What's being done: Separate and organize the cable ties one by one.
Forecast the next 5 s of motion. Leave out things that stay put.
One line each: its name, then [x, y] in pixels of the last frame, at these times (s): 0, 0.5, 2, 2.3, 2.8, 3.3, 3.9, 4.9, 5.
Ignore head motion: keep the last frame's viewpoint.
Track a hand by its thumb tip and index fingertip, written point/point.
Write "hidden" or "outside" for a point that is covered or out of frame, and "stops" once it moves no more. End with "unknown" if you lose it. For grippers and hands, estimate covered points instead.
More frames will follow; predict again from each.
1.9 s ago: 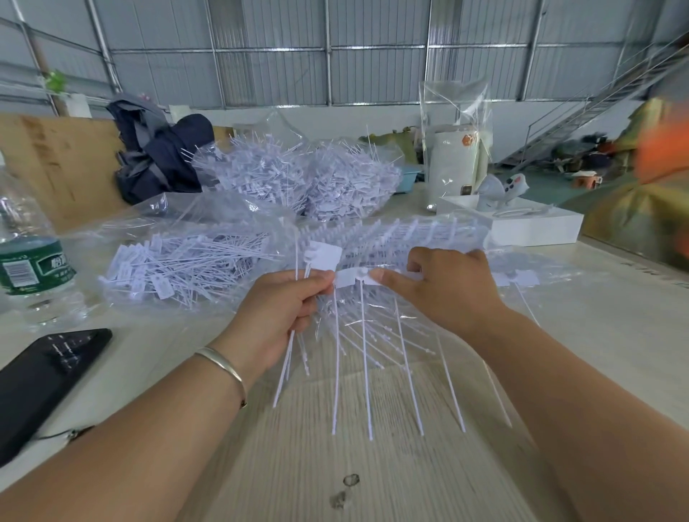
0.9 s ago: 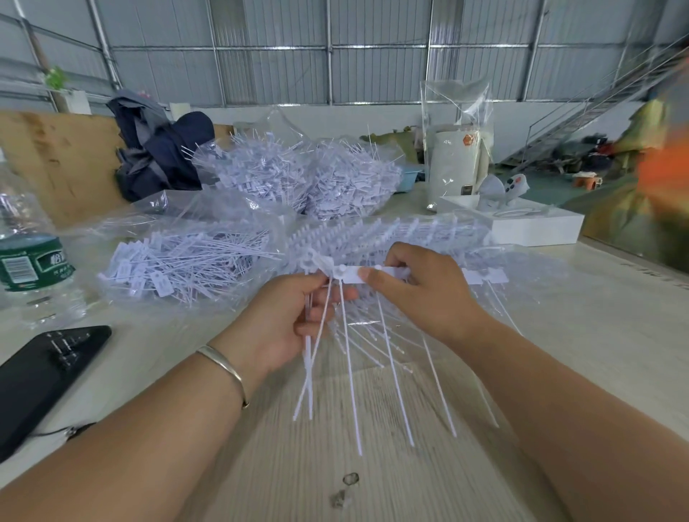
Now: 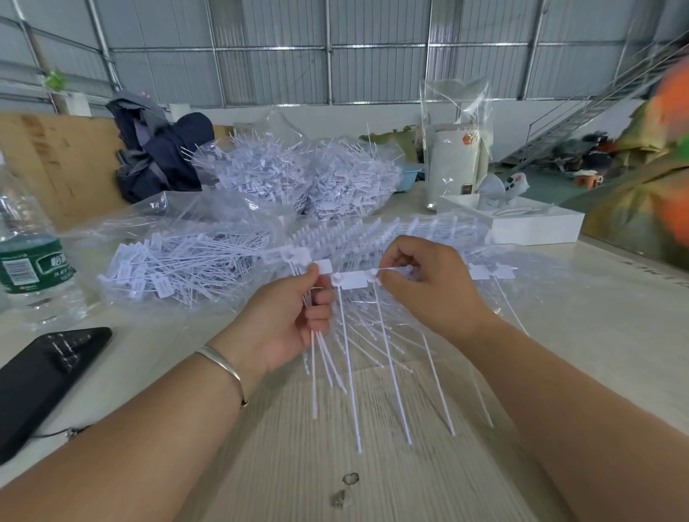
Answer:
bunch of white cable ties: [310, 312] [309, 312] [303, 314] [303, 312] [294, 312] [292, 309] [308, 316] [290, 321] [290, 321]
left hand: [322, 266]/[326, 283] [353, 284]/[345, 289] [333, 261]/[324, 268] [332, 256]/[324, 268] [344, 275]/[328, 285] [337, 274]/[334, 288] [347, 286]/[347, 290] [340, 282]/[312, 281] [333, 271]/[308, 277]
right hand: [376, 270]/[385, 275] [401, 266]/[387, 270] [374, 263]/[391, 269] [367, 276]/[383, 271] [377, 272]/[386, 267] [379, 260]/[394, 261] [357, 267]/[381, 284] [371, 267]/[386, 267] [374, 271]/[385, 268]

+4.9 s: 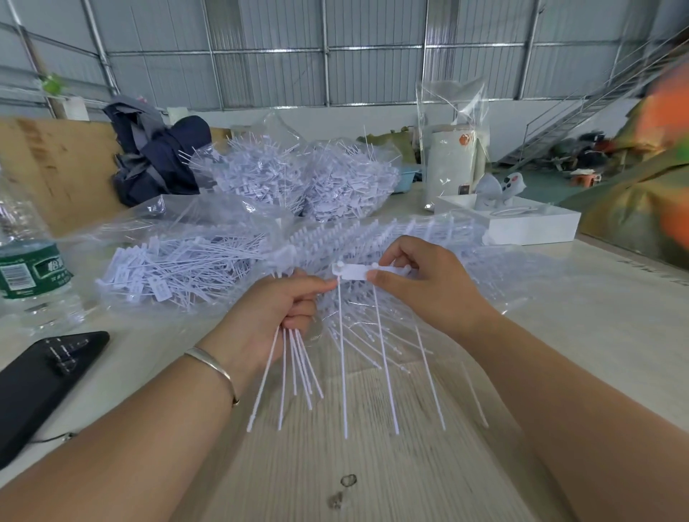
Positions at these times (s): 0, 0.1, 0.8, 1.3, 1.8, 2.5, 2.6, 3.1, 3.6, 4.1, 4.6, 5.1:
row of joined white cable ties: [385, 301] [383, 302] [379, 302] [374, 302] [373, 304] [381, 299] [382, 300] [382, 310] [373, 313] [371, 310] [366, 306] [366, 308]
bunch of white cable ties: [287, 323] [287, 324] [282, 325] [283, 324] [301, 323] [300, 323] [299, 321] [300, 316] [298, 323] [294, 326] [290, 322] [304, 322]
left hand: [336, 284]/[309, 283] [330, 272]/[305, 279] [340, 281]/[327, 293] [333, 272]/[324, 288] [340, 270]/[341, 284] [321, 271]/[323, 284] [317, 257]/[328, 279] [320, 259]/[318, 276] [346, 269]/[333, 280] [340, 284]/[333, 293] [330, 285]/[326, 291] [343, 297]/[347, 297]
right hand: [368, 269]/[383, 269] [371, 273]/[382, 270] [376, 264]/[371, 263] [369, 266]/[378, 273] [354, 268]/[362, 279] [368, 263]/[378, 267] [369, 266]/[376, 265] [371, 280]/[376, 271] [359, 288]/[366, 283] [363, 283]/[367, 276] [363, 269]/[375, 275] [355, 277]/[365, 283]

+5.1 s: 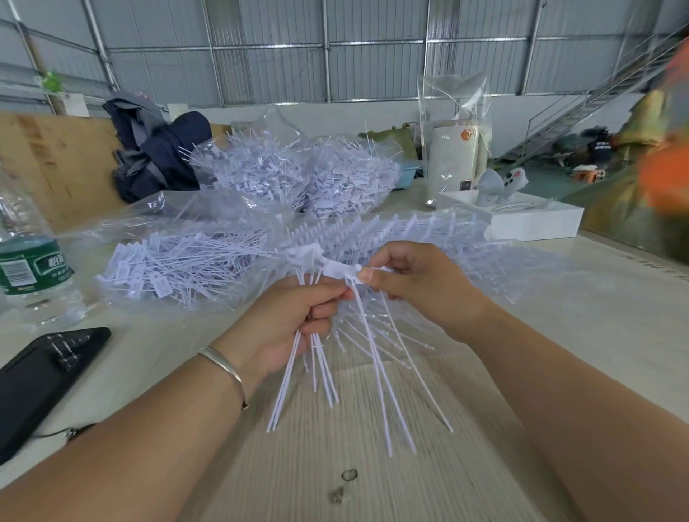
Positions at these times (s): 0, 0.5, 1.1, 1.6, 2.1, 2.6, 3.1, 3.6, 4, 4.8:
row of joined white cable ties: [367, 303] [365, 301] [376, 305] [389, 303] [372, 309] [374, 303] [371, 300] [369, 302] [373, 303] [362, 291]
bunch of white cable ties: [305, 317] [306, 320] [297, 319] [302, 294] [299, 316] [296, 314] [296, 314] [310, 311] [302, 318] [305, 313]
left hand: [344, 292]/[348, 292] [345, 272]/[360, 279] [347, 288]/[325, 287] [342, 295]/[325, 297] [331, 251]/[331, 289] [350, 282]/[341, 293] [342, 279]/[343, 284] [364, 266]/[372, 281] [357, 277]/[349, 286] [356, 276]/[345, 280]
right hand: [356, 272]/[366, 278] [356, 267]/[373, 275] [368, 271]/[366, 279] [385, 274]/[377, 283] [358, 276]/[370, 275] [358, 273]/[365, 270] [370, 263]/[365, 260] [366, 269]/[364, 261] [376, 268]/[366, 269] [376, 261]/[369, 253]

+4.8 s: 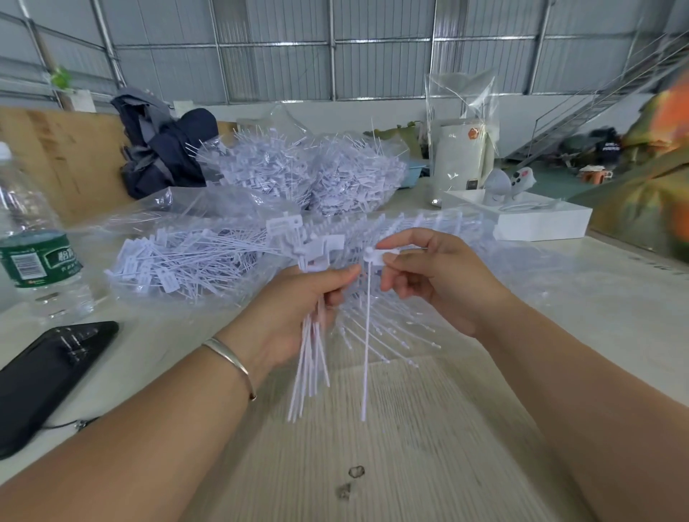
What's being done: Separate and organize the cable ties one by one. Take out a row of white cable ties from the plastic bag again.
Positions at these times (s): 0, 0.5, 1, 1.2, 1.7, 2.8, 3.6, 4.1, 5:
bunch of white cable ties: [312, 310] [318, 302] [297, 276] [311, 276] [234, 200] [215, 223] hidden hidden hidden
clear bag of loose cable ties: [194, 250] [194, 250] [194, 250] [194, 250] [194, 250] [185, 228] [194, 245] stops
left hand: [363, 273]/[352, 277] [368, 247]/[342, 275] [294, 208]/[325, 261] [334, 222]/[344, 258] [261, 207]/[255, 220] [228, 235]/[220, 231] [319, 222]/[319, 230] [320, 241]/[322, 253] [355, 273]/[345, 290]
right hand: [384, 258]/[377, 251] [377, 248]/[380, 242] [325, 342]/[311, 319] [323, 347]/[314, 337] [315, 237]/[330, 261] [281, 209]/[247, 153] [348, 218]/[329, 222] [408, 298]/[395, 306] [369, 311]/[360, 310]

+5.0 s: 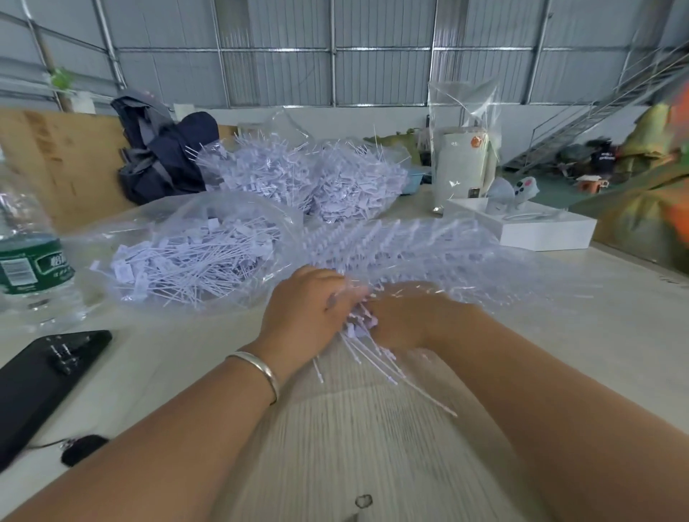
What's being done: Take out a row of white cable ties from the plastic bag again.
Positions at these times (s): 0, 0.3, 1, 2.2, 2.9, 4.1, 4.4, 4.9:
row of joined white cable ties: [393, 321] [403, 338] [445, 339] [418, 302] [436, 282] [458, 319] [465, 330] [463, 327]
left hand: [360, 284]/[349, 301] [359, 302]/[358, 278] [344, 327]/[344, 303] [344, 298]/[337, 316] [328, 290]/[326, 304] [346, 277]/[342, 286] [349, 302]/[338, 309] [340, 278]/[331, 303]
right hand: [374, 323]/[364, 322] [365, 356]/[380, 342] [369, 336]/[386, 325] [371, 268]/[387, 263] [370, 271]/[392, 248] [385, 281]/[383, 276] [386, 293]/[381, 289] [380, 298]/[383, 291]

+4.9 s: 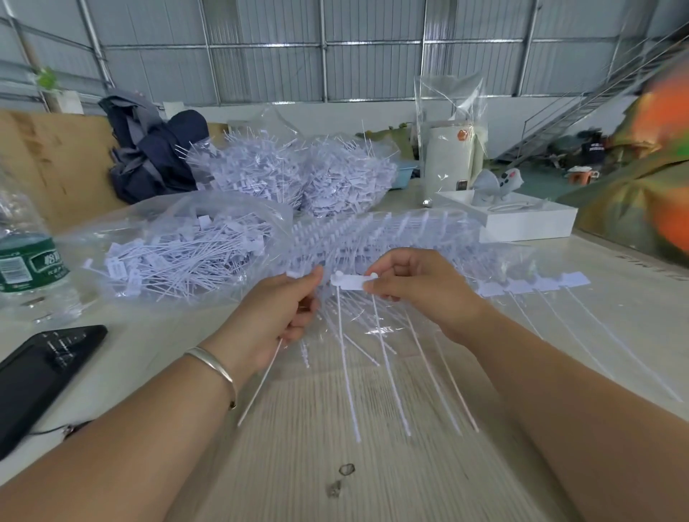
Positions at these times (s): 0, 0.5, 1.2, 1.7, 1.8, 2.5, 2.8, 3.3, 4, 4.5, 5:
row of joined white cable ties: [441, 310] [432, 308] [432, 311] [431, 315] stops
left hand: [325, 268]/[317, 292] [338, 272]/[320, 294] [335, 283]/[337, 297] [318, 261]/[321, 281] [315, 257]/[315, 281] [330, 263]/[319, 289] [334, 284]/[323, 295] [331, 285]/[326, 295] [319, 266]/[314, 280] [319, 272]/[313, 279] [344, 280]/[315, 291]
right hand: [364, 285]/[367, 279] [371, 279]/[363, 275] [353, 281]/[366, 293] [349, 284]/[365, 291] [348, 286]/[363, 289] [359, 290]/[369, 278] [359, 287]/[363, 279] [362, 279]/[380, 285] [350, 293]/[371, 298] [372, 280]/[377, 282] [366, 284]/[364, 287]

